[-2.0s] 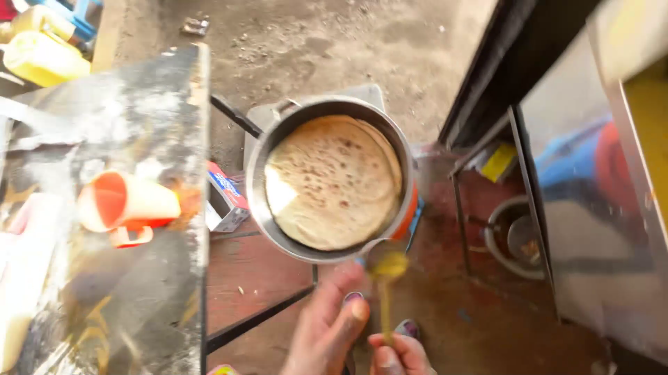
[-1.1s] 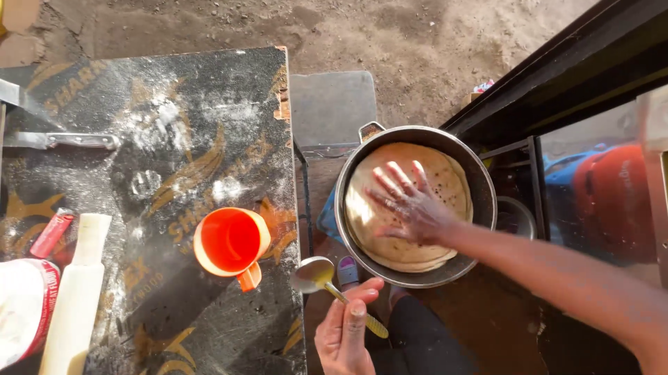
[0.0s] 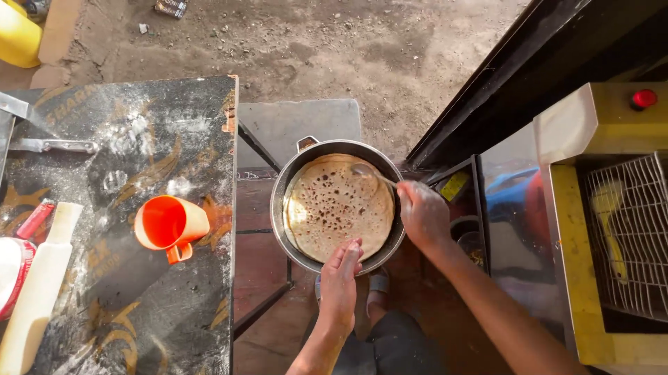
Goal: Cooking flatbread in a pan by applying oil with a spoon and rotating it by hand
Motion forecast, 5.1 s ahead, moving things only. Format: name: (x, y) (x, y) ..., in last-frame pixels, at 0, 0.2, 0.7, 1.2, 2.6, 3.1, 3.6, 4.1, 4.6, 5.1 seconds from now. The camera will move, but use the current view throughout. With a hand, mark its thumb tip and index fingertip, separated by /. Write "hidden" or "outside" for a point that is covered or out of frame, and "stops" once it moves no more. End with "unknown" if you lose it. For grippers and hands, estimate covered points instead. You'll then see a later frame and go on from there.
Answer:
metal spoon: (384, 180) (388, 167) (369, 171) (368, 144) (417, 189) (417, 205) (335, 221) (344, 230) (331, 252) (333, 263)
orange plastic mug: (170, 223) (170, 223) (170, 223) (170, 223) (170, 223) (170, 223) (170, 223) (170, 219) (241, 234) (310, 239)
left hand: (353, 244)/(361, 237) (356, 242)/(362, 233) (366, 184)/(346, 178) (364, 191)/(331, 181) (364, 193)/(324, 176) (353, 232)/(345, 183) (183, 270)/(147, 272) (182, 247)/(192, 244) (254, 272)/(265, 265) (313, 281)/(322, 264)
right hand: (401, 191)/(398, 186) (403, 172)/(401, 168) (376, 170)/(374, 168) (392, 153)/(388, 148) (449, 218)/(440, 213) (449, 236)/(439, 230) (375, 241)/(368, 240) (382, 255)/(375, 252) (381, 283)/(374, 270) (362, 272)/(353, 261)

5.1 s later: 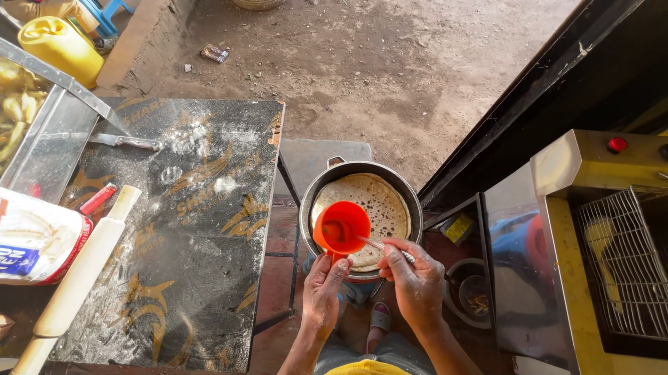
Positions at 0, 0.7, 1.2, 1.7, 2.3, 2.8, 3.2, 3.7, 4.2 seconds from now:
metal spoon: (365, 241) (386, 220) (372, 241) (387, 247) (349, 225) (371, 195) (408, 215) (426, 240) (372, 228)
orange plastic mug: (342, 228) (316, 234) (275, 252) (270, 255) (282, 255) (301, 249) (302, 249) (326, 237) (347, 230)
left hand: (343, 262)/(350, 251) (319, 265)/(326, 257) (281, 281)/(293, 283) (278, 286)/(285, 277) (290, 289)/(299, 297) (304, 281)/(312, 291) (306, 279)/(312, 281) (327, 267)/(331, 259) (349, 258)/(355, 265)
right hand: (390, 249)/(382, 242) (406, 240)/(402, 229) (392, 250)/(384, 245) (413, 247)/(401, 250) (381, 222)/(373, 223) (394, 210)/(383, 209) (427, 225)/(425, 234) (436, 250)/(435, 257) (390, 249)/(391, 238)

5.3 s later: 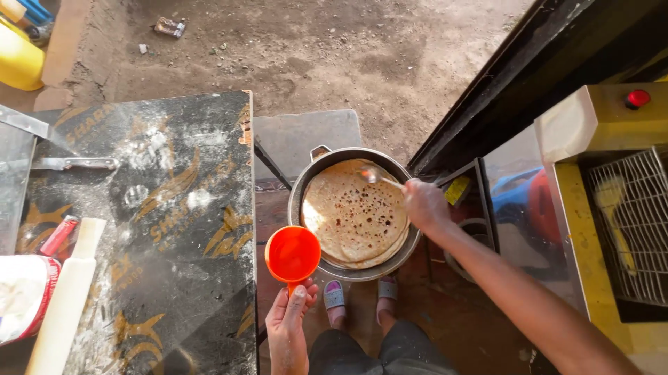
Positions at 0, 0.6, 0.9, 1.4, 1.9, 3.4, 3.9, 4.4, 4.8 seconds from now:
metal spoon: (388, 182) (347, 220) (390, 220) (347, 201) (351, 227) (389, 220) (396, 221) (406, 212) (409, 210)
orange plastic mug: (292, 254) (296, 252) (300, 251) (287, 245) (273, 256) (191, 247) stops
left hand: (301, 286)/(309, 280) (305, 286)/(316, 293) (307, 283)/(318, 287) (295, 283)/(304, 285) (285, 291)/(296, 295) (205, 272)/(214, 267) (270, 291)/(256, 287) (266, 288)/(264, 285) (264, 289)/(266, 286)
right hand: (406, 192)/(404, 200) (378, 216)/(367, 222) (391, 222)/(395, 237) (361, 217)/(362, 222) (372, 221)/(372, 227) (401, 237)/(401, 239) (411, 237)/(410, 235) (424, 227)/(422, 226) (426, 223)/(424, 222)

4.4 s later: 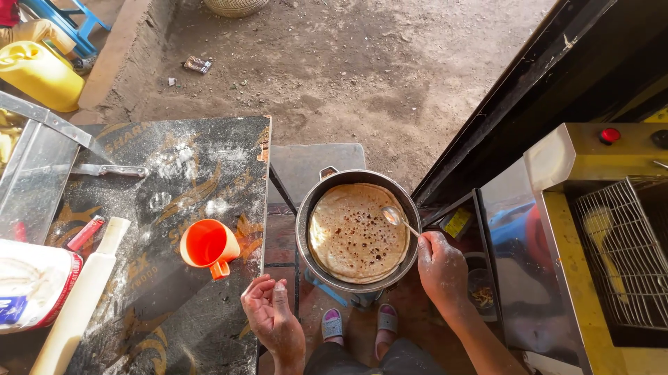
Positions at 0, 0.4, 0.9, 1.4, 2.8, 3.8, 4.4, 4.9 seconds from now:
metal spoon: (407, 226) (410, 224) (411, 233) (407, 249) (397, 236) (389, 247) (384, 250) (392, 246)
right hand: (423, 240)/(421, 240) (425, 237)/(424, 237) (420, 252)/(421, 240) (415, 273)/(415, 259) (410, 264)/(410, 251) (400, 270)/(399, 255) (397, 272)/(397, 259) (404, 269)/(404, 254)

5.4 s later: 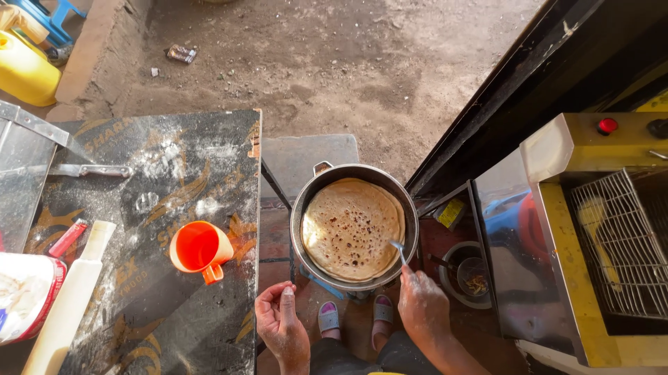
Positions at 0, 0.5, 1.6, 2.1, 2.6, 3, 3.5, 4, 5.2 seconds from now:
metal spoon: (402, 256) (409, 239) (399, 241) (399, 242) (400, 248) (403, 246) (401, 222) (410, 231) hidden
left hand: (285, 289)/(284, 286) (287, 289)/(286, 285) (288, 287)/(287, 283) (287, 289)/(286, 285) (289, 293)/(288, 290) (291, 295)/(289, 292) (299, 298)/(297, 294) (328, 273)/(329, 269) (353, 255)/(355, 251)
right hand: (406, 276)/(406, 262) (418, 264)/(418, 249) (410, 264)/(409, 250) (409, 265)/(409, 252) (411, 270)/(410, 257) (410, 268)/(412, 252) (395, 228)/(397, 245) (412, 247)/(413, 241) (369, 267)/(365, 279)

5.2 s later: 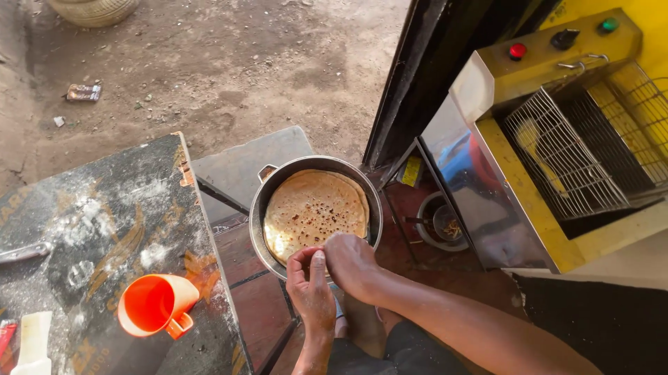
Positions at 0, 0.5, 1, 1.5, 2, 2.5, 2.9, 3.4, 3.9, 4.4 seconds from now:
metal spoon: hidden (366, 244) (368, 241) (354, 259) (358, 252) (368, 234) (371, 223) (370, 214) hidden hidden
stack of round flatbreads: (316, 216) (316, 216) (316, 216) (315, 219) (314, 219) (314, 220) (315, 218) (313, 222) (324, 201) (313, 221)
left hand: (316, 254)/(318, 250) (293, 254)/(294, 251) (349, 211)/(350, 214) (370, 214)/(348, 220) (366, 220)/(351, 220) (351, 216)/(345, 220) (363, 206)/(352, 218) (335, 218)/(343, 204) (321, 230)/(314, 199) (279, 308)/(269, 294)
right hand: (339, 258)/(340, 271) (371, 255)/(359, 257) (354, 255)/(347, 258) (341, 278)/(339, 283) (350, 280)/(345, 283) (360, 252)/(358, 254) (373, 235)/(365, 237) (380, 216)/(373, 217) (343, 249)/(339, 224) (357, 268)/(353, 248)

